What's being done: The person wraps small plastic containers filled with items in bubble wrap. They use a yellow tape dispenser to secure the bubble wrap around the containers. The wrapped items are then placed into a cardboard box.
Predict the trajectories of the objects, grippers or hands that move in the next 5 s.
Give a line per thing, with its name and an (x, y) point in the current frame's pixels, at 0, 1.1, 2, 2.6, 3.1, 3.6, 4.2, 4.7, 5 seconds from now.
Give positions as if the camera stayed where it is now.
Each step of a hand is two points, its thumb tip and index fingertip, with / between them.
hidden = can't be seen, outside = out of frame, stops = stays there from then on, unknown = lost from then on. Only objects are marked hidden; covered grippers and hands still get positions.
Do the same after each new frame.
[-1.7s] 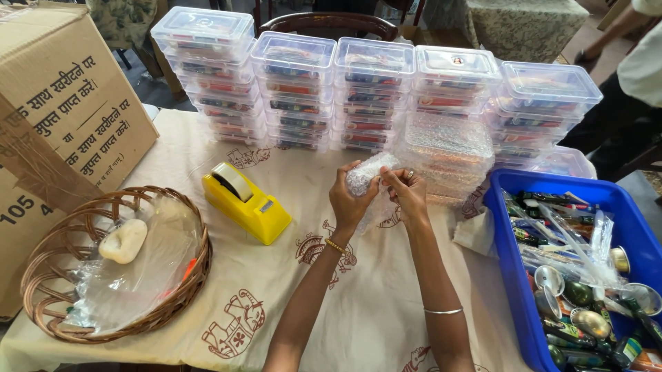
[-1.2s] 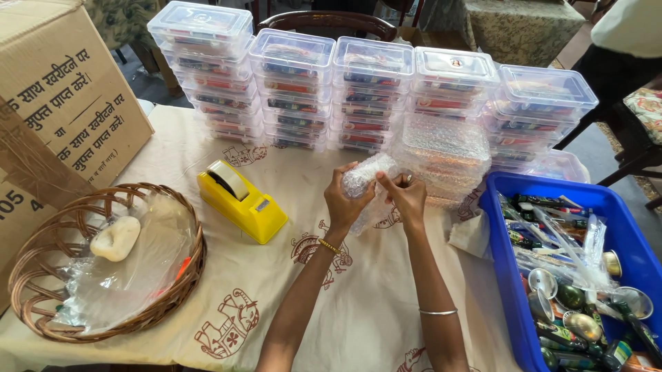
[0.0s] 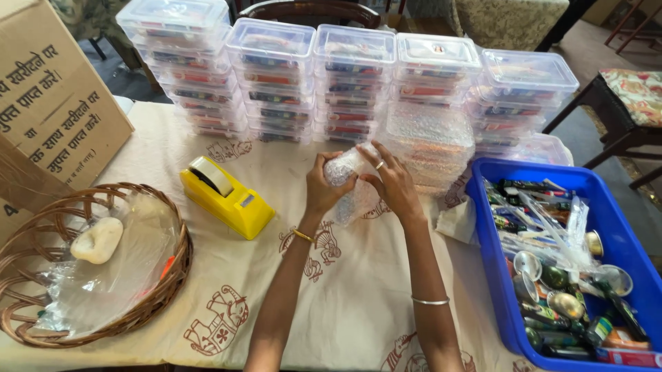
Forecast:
bubble-wrapped plastic container: (351, 182) (329, 158) (280, 160) (268, 162) stops
left hand: (355, 175)/(339, 154) (270, 156)/(242, 131) (197, 168)/(191, 159) (233, 157)/(227, 148) (410, 216)/(407, 212) (407, 232)/(405, 225) stops
right hand: (359, 177)/(360, 145) (352, 192)/(364, 163) (302, 188)/(314, 155) (326, 162)/(336, 142) (611, 112)/(632, 106) (553, 150)/(579, 149) (550, 160)/(579, 170) (518, 160)/(553, 160) (560, 140)/(590, 150)

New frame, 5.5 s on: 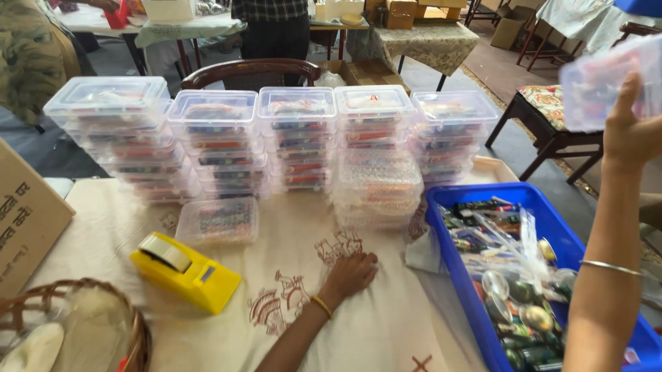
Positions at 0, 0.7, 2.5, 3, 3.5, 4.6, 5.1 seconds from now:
clear plastic container with items: (612, 88) (343, 253) (338, 271) (339, 266) (339, 274) stops
bubble wrap sheet: hidden hidden hidden hidden hidden outside (298, 239)
left hand: (376, 269)/(373, 262) (315, 245)/(314, 233) unknown
right hand: (627, 89)/(643, 82) (391, 227)/(402, 220) (312, 275)/(319, 248) (312, 273)/(320, 248) (244, 359)/(239, 320) (178, 331)/(151, 329) (367, 195)/(359, 196)

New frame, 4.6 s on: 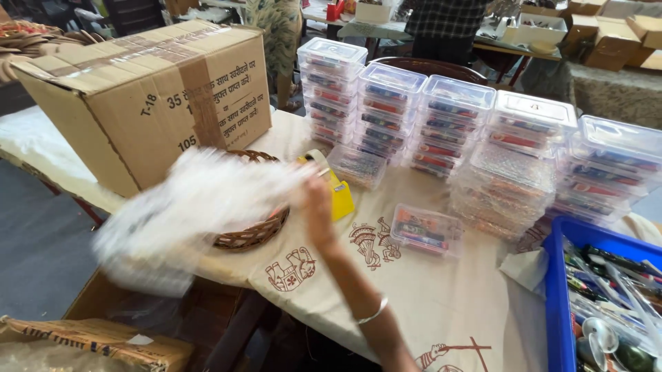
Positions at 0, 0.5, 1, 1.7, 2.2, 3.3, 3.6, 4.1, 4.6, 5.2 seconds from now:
bubble wrap sheet: (197, 207) (403, 168) (443, 169) (432, 194) (430, 197) (434, 196) (428, 189) (436, 192) (441, 193) (440, 197)
right hand: (312, 179)/(298, 173) (473, 152)/(466, 156) (478, 174)/(495, 172) (449, 179)/(454, 175) (447, 180)/(452, 172) (437, 190)/(457, 177) (438, 190)/(450, 190) (431, 185)/(452, 175) (467, 172)/(475, 178) (474, 175)/(483, 177)

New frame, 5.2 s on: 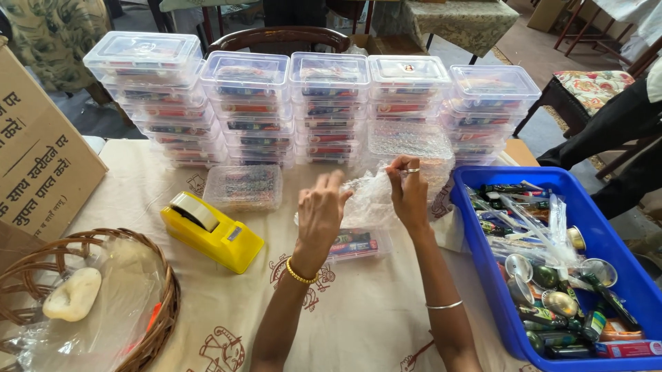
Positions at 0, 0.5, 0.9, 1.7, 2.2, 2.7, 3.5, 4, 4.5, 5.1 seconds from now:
bubble wrap sheet: (364, 200) (348, 198) (343, 205) (346, 200) (348, 212) (359, 204) (350, 197) (349, 194) (347, 207) (356, 214)
left hand: (354, 189)/(339, 180) (331, 182)/(337, 169) (323, 179)/(327, 170) (347, 178)/(350, 171) (346, 185)/(344, 168) (360, 192)/(346, 181) (335, 182)/(344, 170) (337, 187)/(345, 172) (334, 174)/(337, 167) (336, 188)/(349, 177)
right hand: (389, 165)/(399, 164) (357, 196)/(366, 179) (354, 211)/(348, 188) (357, 208)/(360, 179) (365, 203)/(364, 196) (377, 178)/(381, 172) (360, 186)/(370, 180) (361, 183)/(361, 170) (354, 195)/(366, 189) (371, 182)/(365, 181)

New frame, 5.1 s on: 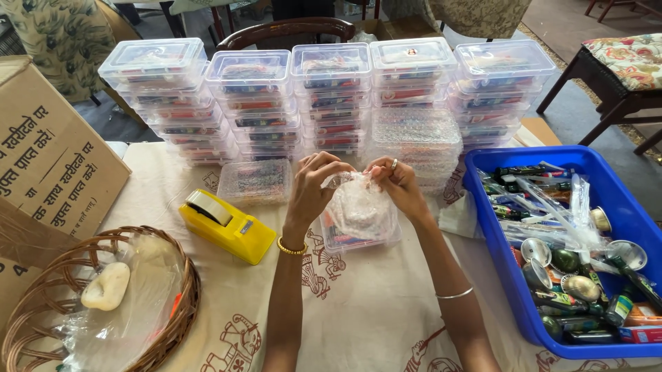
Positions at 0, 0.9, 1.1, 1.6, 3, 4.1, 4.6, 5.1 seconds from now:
bubble wrap sheet: (359, 205) (360, 215) (358, 212) (357, 201) (346, 187) (323, 161) (334, 175) (326, 176)
left hand: (338, 180)/(349, 168) (343, 172)/(346, 159) (329, 170)/(338, 158) (340, 176)/(338, 168) (336, 168)/(335, 165) (345, 172)/(350, 169) (365, 199)/(362, 205) (355, 191)/(355, 200)
right hand: (373, 171)/(367, 170) (362, 188)/(356, 179) (363, 187)/(364, 188) (376, 179)/(382, 175) (370, 167)/(375, 167) (366, 166)/(370, 161) (383, 156)/(385, 163) (386, 156)/(385, 151)

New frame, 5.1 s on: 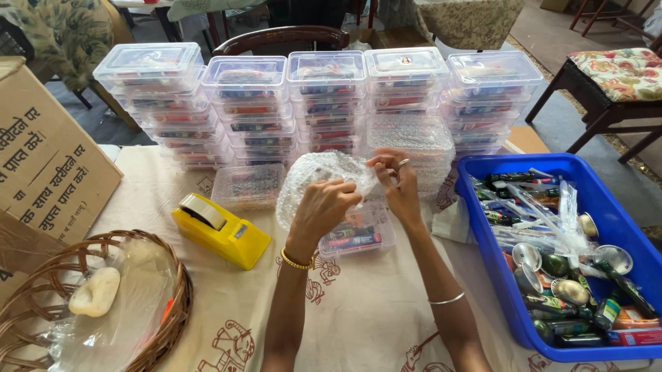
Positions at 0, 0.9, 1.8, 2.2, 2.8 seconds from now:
bubble wrap sheet: (323, 180) (335, 188) (331, 180) (347, 199) (340, 226)
left hand: (352, 195)/(352, 204) (355, 216)/(358, 218) (308, 167)/(298, 151) (341, 201)/(330, 171) (350, 181)/(350, 181)
right hand: (382, 161)/(381, 156) (384, 162)/(386, 164) (364, 180)/(371, 173) (364, 177)/(366, 172) (365, 176)/(370, 162)

